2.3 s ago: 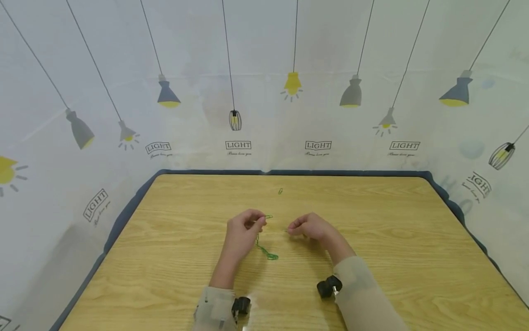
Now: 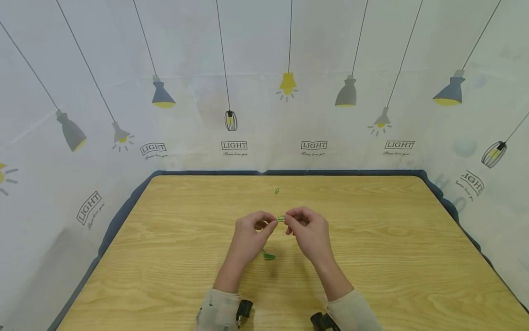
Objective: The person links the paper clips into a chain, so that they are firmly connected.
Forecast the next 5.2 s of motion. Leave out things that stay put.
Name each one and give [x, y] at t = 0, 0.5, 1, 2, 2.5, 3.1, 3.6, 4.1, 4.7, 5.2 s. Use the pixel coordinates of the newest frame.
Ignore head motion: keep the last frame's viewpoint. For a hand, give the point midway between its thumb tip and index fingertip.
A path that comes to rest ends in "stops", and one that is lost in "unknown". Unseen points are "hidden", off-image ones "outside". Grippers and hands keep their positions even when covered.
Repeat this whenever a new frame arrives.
green paper clip: [282, 219] [287, 215] [283, 218] [271, 221] [270, 220] [271, 220] [273, 222] stops
right hand: [285, 214] [289, 212] [285, 215] [287, 227] [283, 211] [276, 192] [276, 189] [278, 194] [276, 198] [280, 200]

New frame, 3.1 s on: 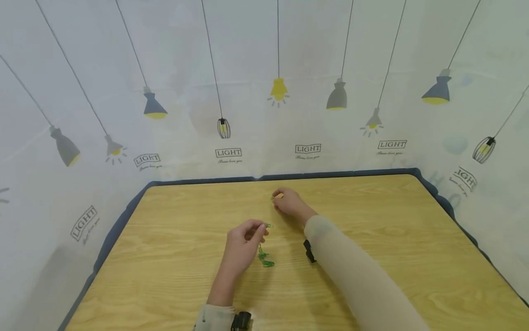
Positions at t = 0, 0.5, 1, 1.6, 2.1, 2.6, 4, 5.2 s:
green paper clip: [272, 196] [272, 196] [271, 198] [268, 205] [275, 204] [280, 216] [293, 228] [281, 225]
right hand: [273, 197] [272, 194] [274, 198] [272, 202] [276, 205] [282, 214] [291, 220] [283, 220]

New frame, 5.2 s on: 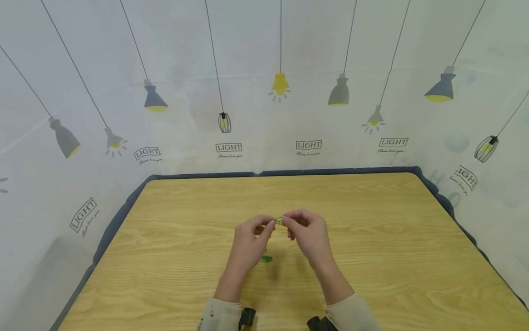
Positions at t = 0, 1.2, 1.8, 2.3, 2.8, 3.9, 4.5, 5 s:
green paper clip chain: [265, 253] [265, 252] [266, 238] [273, 218] [283, 210] [291, 209] [291, 209] [292, 219]
green paper clip: [281, 221] [288, 218] [298, 210] [311, 205] [326, 200] [339, 200] [343, 199] [338, 201]
left hand: [276, 219] [276, 218] [276, 217] [270, 217] [259, 215] [247, 214] stops
right hand: [283, 216] [291, 214] [301, 207] [311, 203] [326, 197] [338, 197] [342, 196] [336, 197]

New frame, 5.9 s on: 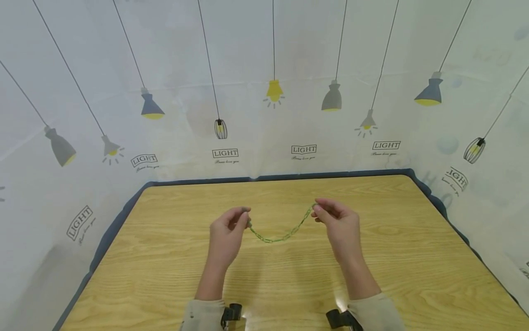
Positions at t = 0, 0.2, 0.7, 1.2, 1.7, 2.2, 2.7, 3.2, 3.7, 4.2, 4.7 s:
green paper clip chain: [282, 238] [283, 231] [280, 232] [278, 232] [278, 232] [277, 234] [275, 236] [276, 239] [277, 241] [282, 231] [278, 228]
green paper clip: [315, 205] [310, 205] [292, 209] [284, 212] hidden hidden hidden hidden hidden hidden hidden
left hand: [251, 210] [260, 211] [275, 215] [278, 215] [278, 214] [278, 216] [278, 218] [278, 219] [278, 219] [273, 216] [272, 212]
right hand: [312, 201] [308, 201] [293, 205] [286, 207] [284, 207] [284, 209] [282, 210] [280, 212] [278, 216] [284, 216] [284, 223]

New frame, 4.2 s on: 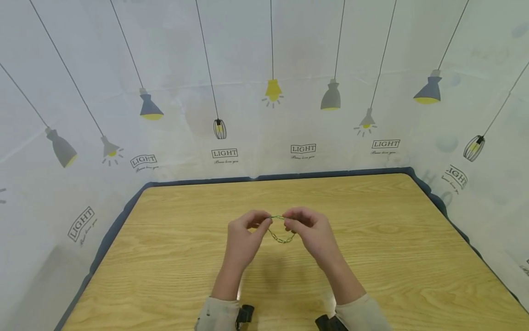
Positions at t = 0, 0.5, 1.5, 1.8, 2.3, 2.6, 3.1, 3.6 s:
green paper clip chain: [281, 231] [277, 228] [281, 231] [282, 229] [283, 233] [284, 238] [284, 247] [284, 254]
left hand: [273, 216] [271, 212] [272, 226] [271, 222] [273, 227] [274, 232] [275, 241] [275, 248]
right hand: [283, 216] [284, 222] [290, 226] [288, 223] [292, 228] [292, 233] [291, 240] [294, 248]

